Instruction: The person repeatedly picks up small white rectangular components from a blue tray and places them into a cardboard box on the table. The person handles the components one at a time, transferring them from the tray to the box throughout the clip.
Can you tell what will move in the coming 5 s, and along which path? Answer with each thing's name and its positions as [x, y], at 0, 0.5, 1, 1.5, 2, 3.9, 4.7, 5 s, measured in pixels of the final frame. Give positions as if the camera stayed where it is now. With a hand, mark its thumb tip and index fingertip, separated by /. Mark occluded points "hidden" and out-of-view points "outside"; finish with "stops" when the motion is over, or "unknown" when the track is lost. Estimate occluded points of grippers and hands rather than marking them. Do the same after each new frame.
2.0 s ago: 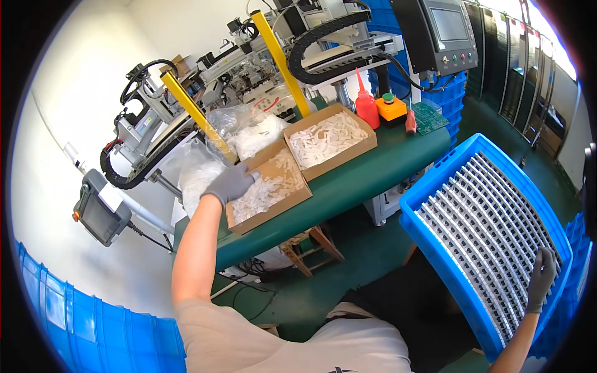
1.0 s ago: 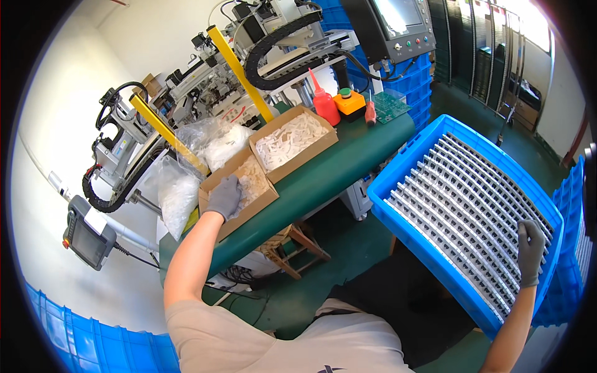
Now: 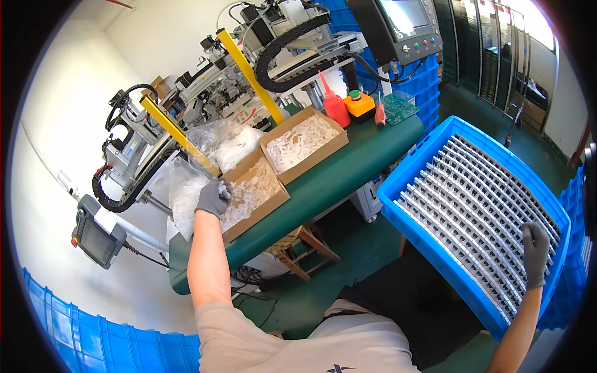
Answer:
handful of small white plastic pieces: [225, 192] [227, 192] [370, 211] [458, 246] [466, 244] hidden [464, 234] [466, 233]
left hand: [218, 175]/[223, 179] [216, 167]/[220, 175] [366, 173]/[370, 193] [468, 216]/[469, 238] [474, 221]/[475, 236] [460, 207]/[469, 231] [466, 203]/[475, 230] [466, 204]/[477, 233]
right hand: [529, 228]/[527, 231] [527, 230]/[526, 231] [482, 249]/[486, 235] [466, 245]/[470, 233] [481, 237]/[485, 231] [466, 226]/[466, 215] [472, 230]/[473, 217] [472, 227]/[475, 220]

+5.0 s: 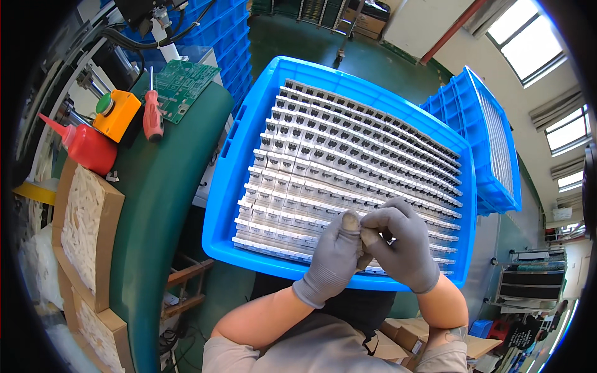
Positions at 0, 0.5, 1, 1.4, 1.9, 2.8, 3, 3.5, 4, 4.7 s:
handful of small white plastic pieces: [362, 248] [357, 249] [348, 242] stops
left hand: [347, 211]/[374, 232] [344, 214]/[366, 235] [327, 205]/[355, 236] [322, 205]/[350, 234] [320, 204]/[351, 232] [330, 202]/[354, 229] [331, 202]/[352, 234] [332, 206]/[353, 238] [318, 202]/[359, 229] [323, 203]/[361, 227]
right hand: [366, 234]/[368, 225] [367, 221]/[366, 216] [369, 163]/[369, 159] [364, 167]/[364, 165] [359, 202]/[352, 190] [368, 188]/[370, 184] [361, 161]/[361, 158] [357, 161]/[355, 159] [361, 219]/[349, 203] [353, 231]/[347, 221]

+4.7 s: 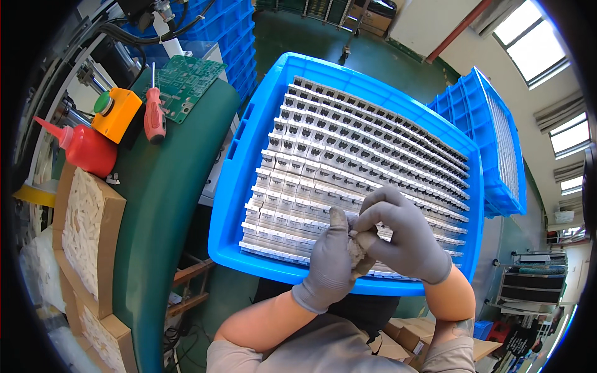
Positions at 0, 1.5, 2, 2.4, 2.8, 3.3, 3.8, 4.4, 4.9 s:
small white plastic piece: hidden hidden hidden hidden hidden hidden [356, 237] [342, 156] [337, 155]
left hand: [333, 208]/[371, 233] [346, 214]/[367, 244] [347, 214]/[369, 246] [345, 215]/[367, 245] [339, 211]/[365, 243] [329, 208]/[370, 235] [333, 208]/[368, 234] [341, 210]/[370, 237] [342, 211]/[373, 241]
right hand: [363, 237]/[358, 227] [354, 159]/[358, 157] [364, 165]/[355, 159] [376, 173]/[363, 167] [375, 177]/[361, 168] [361, 243]/[355, 235] [364, 243]/[368, 233] [346, 156]/[351, 151] [344, 155]/[346, 153]

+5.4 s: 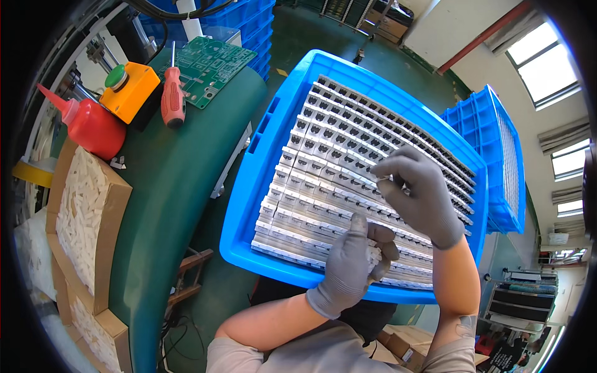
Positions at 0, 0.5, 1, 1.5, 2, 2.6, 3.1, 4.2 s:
right hand: [383, 188]/[378, 176] [384, 246]/[380, 234] [387, 237]/[393, 233] [358, 153]/[360, 149] [352, 154]/[354, 151] [367, 168]/[360, 157] [373, 247]/[369, 237] [340, 144]/[340, 140]

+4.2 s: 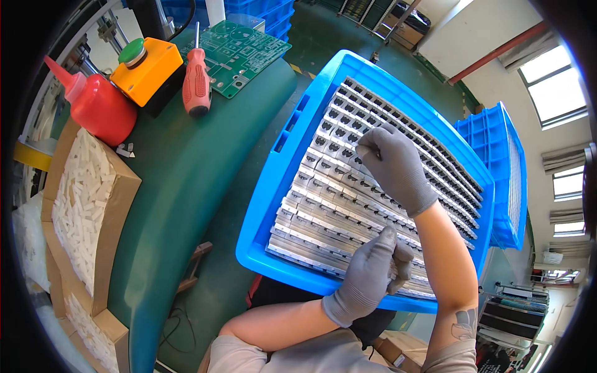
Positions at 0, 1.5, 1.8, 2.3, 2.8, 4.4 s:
handful of small white plastic pieces: [393, 269] [389, 263] [386, 265] [393, 263] [393, 266] [379, 263]
small white plastic piece: hidden hidden hidden hidden [394, 249] [342, 148]
left hand: [384, 229]/[406, 257] [368, 223]/[406, 250] [368, 220]/[404, 244] [380, 221]/[406, 245] [385, 224]/[401, 246] [366, 222]/[394, 251]
right hand: [363, 150]/[364, 146] [393, 205]/[386, 191] [391, 264]/[387, 249] [396, 252]/[400, 243] [391, 257]/[403, 248] [348, 145]/[351, 146]

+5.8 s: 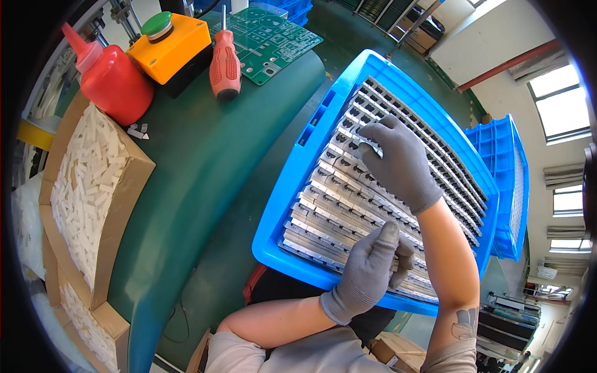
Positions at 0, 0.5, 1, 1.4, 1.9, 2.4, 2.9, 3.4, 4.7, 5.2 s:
small white plastic piece: hidden hidden hidden hidden hidden hidden hidden [390, 237] [346, 138] [347, 138]
right hand: [367, 145]/[363, 138] [381, 147]/[378, 139] [376, 152]/[376, 145] [364, 172]/[360, 149] [361, 172]/[359, 146] [360, 172]/[359, 147] [404, 184]/[398, 166] [399, 244]/[396, 234] [353, 138]/[357, 137] [353, 135]/[358, 136]

